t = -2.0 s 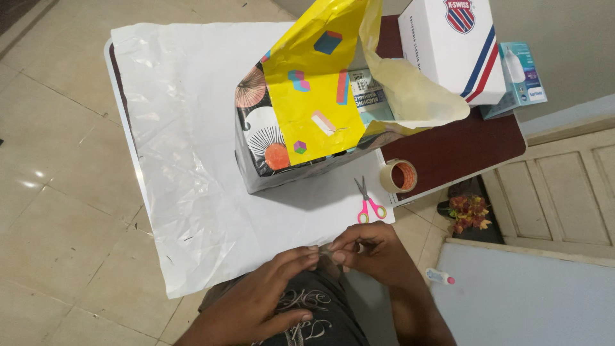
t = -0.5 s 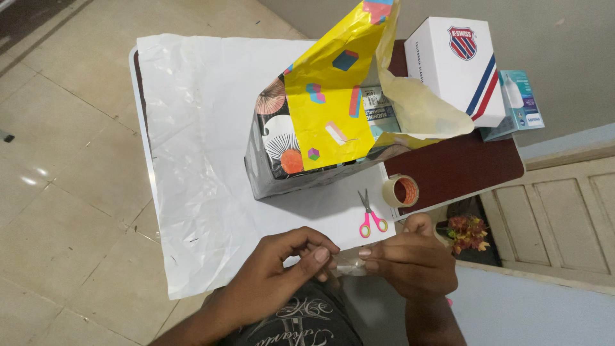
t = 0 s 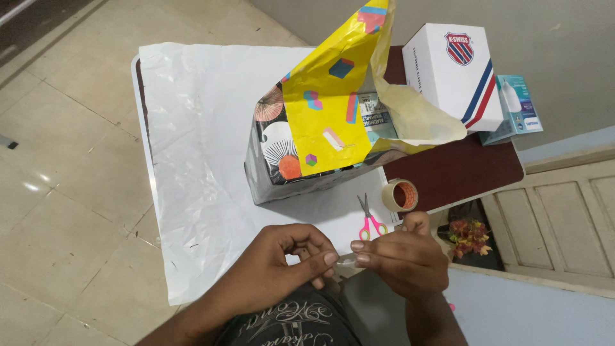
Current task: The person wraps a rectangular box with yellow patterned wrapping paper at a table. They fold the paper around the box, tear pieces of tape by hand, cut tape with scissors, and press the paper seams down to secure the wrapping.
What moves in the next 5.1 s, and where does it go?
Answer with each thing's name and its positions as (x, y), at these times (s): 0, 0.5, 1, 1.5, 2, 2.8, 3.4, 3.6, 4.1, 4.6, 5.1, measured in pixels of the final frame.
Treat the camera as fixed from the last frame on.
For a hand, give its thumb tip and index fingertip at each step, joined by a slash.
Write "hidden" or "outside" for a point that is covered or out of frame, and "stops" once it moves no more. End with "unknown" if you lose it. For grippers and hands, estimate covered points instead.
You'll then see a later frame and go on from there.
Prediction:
yellow patterned wrapping paper: (330, 118) (330, 118) (330, 118) (331, 89) (332, 87) (335, 93) (338, 92) (339, 91) (335, 95) stops
left hand: (333, 259)/(332, 262) (304, 209)/(298, 207) (323, 154)/(321, 151) (356, 124)/(352, 140) (354, 127)/(351, 142) (348, 149)/(338, 136) (346, 145)/(337, 129) (354, 135)/(338, 127) (351, 142)/(355, 130) (337, 144)/(342, 124) (337, 146)/(338, 134)
right hand: (361, 259)/(365, 258) (363, 219)/(362, 194) (350, 188)/(348, 176) (389, 221)/(381, 218) (353, 230)/(364, 194) (320, 195)/(369, 129) (319, 193)/(369, 127) (319, 192)/(370, 128) (319, 191)/(357, 143) (321, 193)/(368, 128) (322, 191)/(368, 126)

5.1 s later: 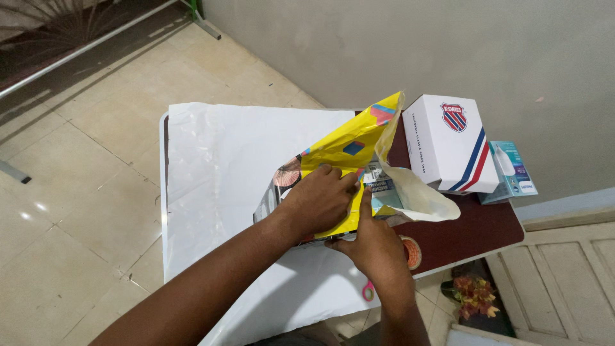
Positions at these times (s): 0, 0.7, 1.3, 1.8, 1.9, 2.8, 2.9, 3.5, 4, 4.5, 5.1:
yellow patterned wrapping paper: (344, 161) (345, 163) (344, 164) (344, 162) (343, 162) (341, 174) (339, 173) (338, 169) (331, 175) stops
left hand: (343, 204)/(345, 192) (339, 209)/(341, 192) (339, 210)/(334, 197) (341, 209)/(347, 186) (341, 208)/(339, 190) (320, 221)/(330, 185) (319, 221)/(329, 185) (369, 231)/(405, 207) (336, 229)/(352, 218) (323, 230)/(338, 219) (320, 228)/(336, 217)
right hand: (328, 247)/(373, 186) (326, 247)/(372, 188) (326, 246)/(373, 187) (328, 244)/(374, 183) (327, 243)/(371, 180) (401, 216)/(395, 199) (393, 214)/(389, 199) (376, 211)/(380, 192) (371, 221)/(370, 196) (369, 224)/(370, 196) (364, 230)/(371, 198)

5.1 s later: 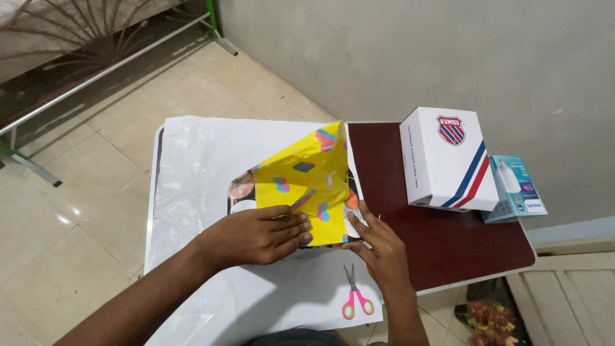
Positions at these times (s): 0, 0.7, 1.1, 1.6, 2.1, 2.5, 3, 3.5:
yellow patterned wrapping paper: (303, 191) (303, 193) (303, 192) (301, 197) (299, 232) (300, 212) (293, 199) (294, 196)
left hand: (287, 240)/(304, 230) (278, 251)/(301, 232) (281, 249)/(302, 231) (285, 254)/(303, 235) (358, 186)/(350, 159) (330, 167)/(325, 158) (313, 151)/(318, 124) (321, 152)/(311, 140)
right hand: (341, 245)/(348, 212) (344, 247)/(351, 215) (333, 263)/(345, 214) (308, 249)/(316, 210) (307, 248)/(314, 216) (301, 251)/(309, 214) stops

